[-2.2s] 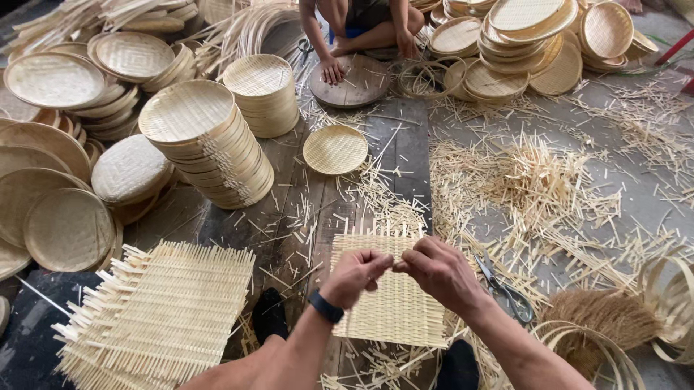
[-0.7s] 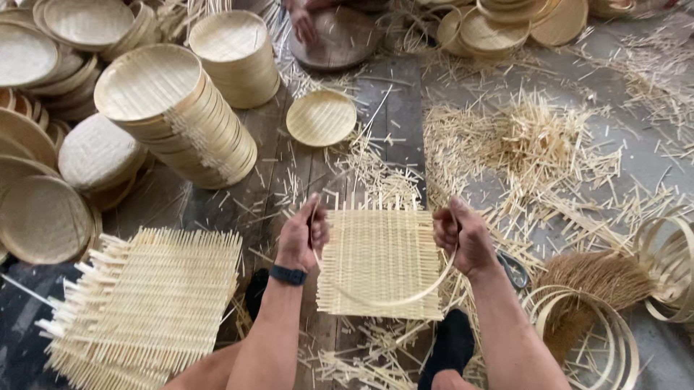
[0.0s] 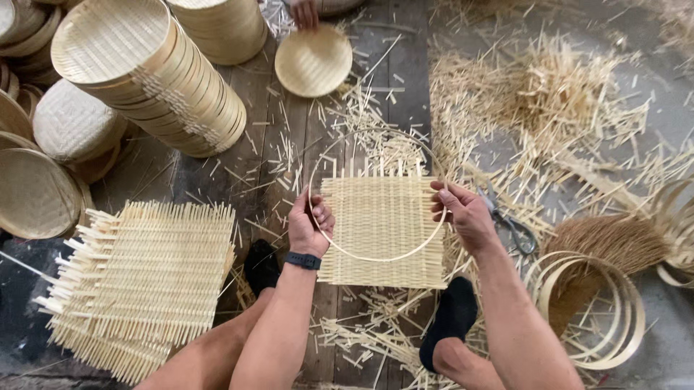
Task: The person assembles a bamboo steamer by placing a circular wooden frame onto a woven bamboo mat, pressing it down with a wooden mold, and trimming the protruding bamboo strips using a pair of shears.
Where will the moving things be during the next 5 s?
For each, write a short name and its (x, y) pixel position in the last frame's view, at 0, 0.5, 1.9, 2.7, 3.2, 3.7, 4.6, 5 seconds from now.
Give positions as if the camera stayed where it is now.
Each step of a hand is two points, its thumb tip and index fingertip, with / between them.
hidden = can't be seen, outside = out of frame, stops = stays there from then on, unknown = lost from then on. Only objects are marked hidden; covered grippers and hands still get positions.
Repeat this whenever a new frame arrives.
thin bamboo hoop: (378, 195) (379, 216) (384, 228) (390, 228) (393, 227) (397, 225) (387, 227) (388, 232)
woven bamboo mat: (381, 230) (381, 230) (381, 230) (386, 229) (389, 225) (393, 223) (385, 230) (387, 237)
left hand: (303, 185)/(316, 197) (327, 216)/(325, 209) (334, 229)/(328, 225) (377, 180)/(379, 177) (384, 176)/(382, 173) (388, 179)/(390, 175) (392, 184)/(375, 195) (389, 186)/(378, 195)
right hand: (442, 189)/(432, 184) (425, 214)/(430, 205) (431, 231)/(437, 228) (366, 267)/(366, 235) (374, 257)/(371, 234) (381, 242)/(379, 229) (417, 191)/(422, 198) (417, 192)/(417, 201)

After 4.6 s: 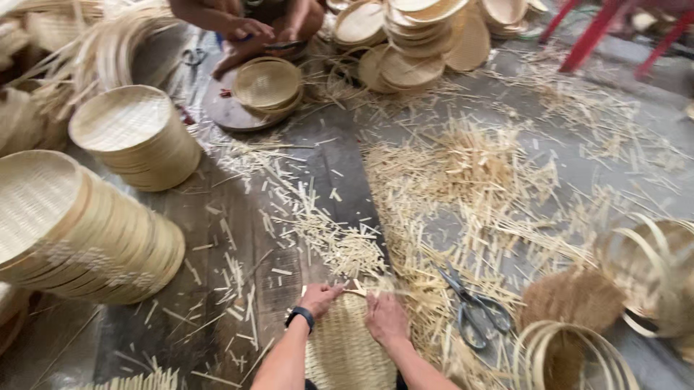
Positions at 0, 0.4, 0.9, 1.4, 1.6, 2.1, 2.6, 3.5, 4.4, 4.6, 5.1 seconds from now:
thin bamboo hoop: (349, 341) (352, 345) (346, 347) (346, 349) (345, 352) (344, 355) (340, 353) (361, 365) stops
woven bamboo mat: (349, 341) (352, 347) (347, 349) (347, 351) (345, 355) (344, 357) (341, 352) (361, 365) stops
metal shears: (473, 307) (473, 307) (473, 307) (473, 307) (473, 307) (473, 307) (473, 307) (462, 303) (457, 306) (407, 350) (417, 343)
left hand: (343, 287)/(329, 304) (341, 291)/(332, 303) (339, 290)/(335, 297) (310, 301)/(304, 311) (308, 302)/(306, 320) (314, 306)/(311, 321) (333, 318)/(321, 308) outside/(346, 332) (390, 381)/(343, 331) (384, 383)/(348, 331) (392, 352)/(340, 330)
right hand: (369, 296)/(376, 300) (370, 292)/(373, 299) (358, 292)/(370, 307) (360, 291)/(371, 316) (357, 293)/(368, 304) (335, 293)/(347, 298) (425, 279)/(428, 273) (455, 347)/(472, 318) (443, 324)/(446, 333) (403, 349)/(406, 357) (422, 353)/(438, 335)

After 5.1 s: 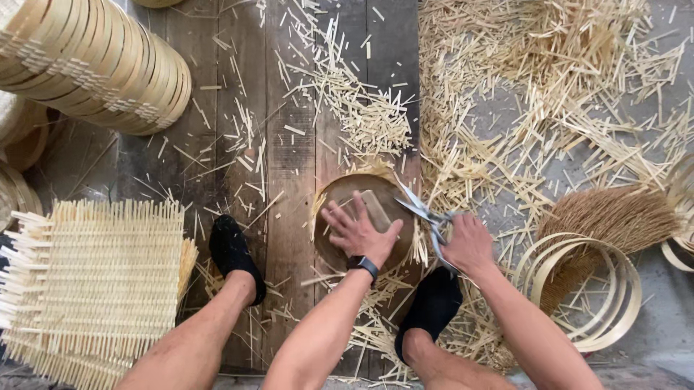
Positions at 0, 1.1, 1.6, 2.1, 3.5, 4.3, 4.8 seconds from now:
metal shears: (430, 222) (437, 214) (426, 213) (431, 212) (435, 218) (431, 213) (420, 208)
left hand: (402, 224)/(354, 190) (379, 259)/(392, 207) (400, 227)/(364, 186) (397, 252)/(393, 194) (393, 253)/(381, 200) (396, 246)/(358, 190) (387, 265)/(374, 198)
right hand: (433, 233)/(456, 221) (447, 222)/(462, 216) (441, 218)/(456, 212) (447, 214)/(458, 212) (443, 225)/(457, 214) (451, 220)/(458, 216) (440, 212)/(453, 211)

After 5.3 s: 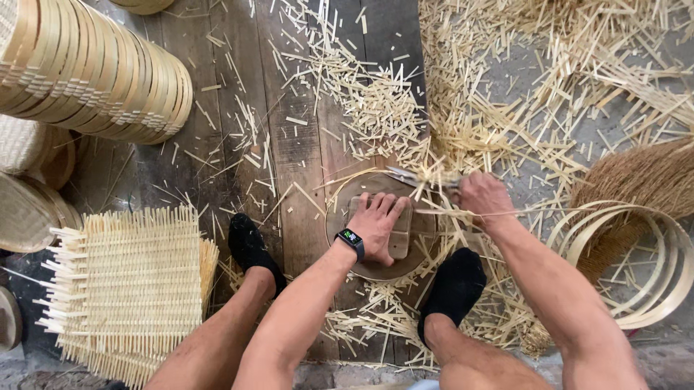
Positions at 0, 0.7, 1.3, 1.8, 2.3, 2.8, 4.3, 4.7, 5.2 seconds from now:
thin bamboo hoop: (382, 224) (385, 221) (389, 227) (385, 231) (393, 225) (396, 210) (410, 188) (409, 190) (408, 195)
woven bamboo mat: hidden hidden hidden hidden hidden hidden (406, 183) (391, 193) (374, 204)
round wooden mold: (382, 225) (384, 221) (385, 227) (384, 231) (391, 221) (395, 208) (415, 196) (416, 194) (412, 201)
metal shears: (436, 183) (516, 187) stops
left hand: (388, 263)/(404, 199) (364, 171)/(357, 165) (386, 174)/(379, 171) (336, 216)/(331, 214) (338, 221)/(339, 223) (368, 250)/(366, 246) (372, 232)/(370, 190) (390, 184)/(388, 180) (379, 185)/(380, 177)
right hand: (463, 189)/(473, 188) (484, 202)/(482, 210) (430, 212)/(438, 208) (441, 226)/(446, 224) (439, 232)/(440, 239) (433, 237)/(430, 244) (414, 203)/(427, 188) (402, 208)/(419, 200) (395, 216)/(421, 198)

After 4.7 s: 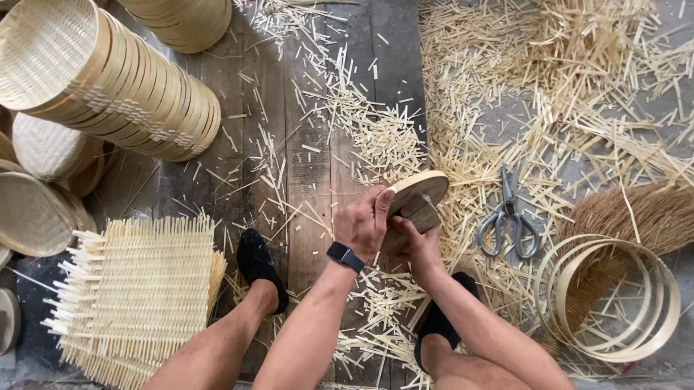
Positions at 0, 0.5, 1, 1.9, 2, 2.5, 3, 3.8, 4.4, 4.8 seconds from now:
thin bamboo hoop: (403, 204) (397, 208) (346, 226) (318, 218) (317, 214) (305, 193) (396, 261) (405, 274) (345, 210) (330, 236)
woven bamboo mat: (388, 206) (365, 217) (346, 226) (318, 218) (317, 214) (305, 193) (396, 261) (405, 274) (345, 210) (330, 236)
round wooden mold: (410, 208) (393, 216) (381, 239) (420, 239) (420, 234) (363, 220) (337, 202) stops
left hand: (387, 194)/(385, 193) (377, 192)/(378, 189) (315, 205)/(317, 198) (297, 249)/(303, 250) (297, 247)/(304, 248) (272, 230)/(278, 234) (346, 250)/(348, 248) (388, 211)/(392, 212) (296, 198)/(305, 200) (286, 212)/(294, 210)
right hand: (397, 220)/(413, 217) (391, 226)/(415, 215) (424, 245)/(421, 234) (486, 261)/(476, 246) (483, 259)/(477, 245) (391, 260)/(413, 201) (434, 206)/(420, 220) (421, 214)/(406, 217) (462, 250)/(448, 253) (456, 232)/(454, 234)

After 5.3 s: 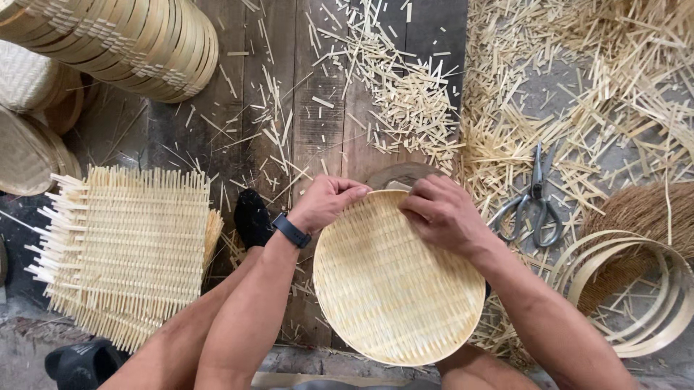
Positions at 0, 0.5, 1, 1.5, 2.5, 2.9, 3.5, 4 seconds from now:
thin bamboo hoop: (399, 276) (384, 225) (316, 133) outside stops
woven bamboo mat: (399, 276) (384, 225) (316, 133) outside stops
round wooden mold: (403, 178) (403, 178) (403, 178) (403, 178) (439, 263) (432, 225) hidden hidden
woven bamboo mat: (132, 236) (132, 236) (132, 236) (132, 236) (245, 102) (324, 105) (413, 193) (408, 187)
left hand: (364, 192)/(369, 195) (326, 169)/(332, 166) (289, 181)/(288, 175) (327, 99)/(318, 78) (210, 161)/(205, 142) (299, 174)/(306, 154) (412, 262)/(428, 242) (344, 184)/(341, 181)
right hand: (404, 211)/(402, 204) (468, 190)/(464, 186) (481, 244)/(478, 247) (478, 248)/(477, 248) (413, 244)/(430, 177) (454, 194)/(432, 199) (479, 207)/(474, 202) (462, 204)/(465, 194)

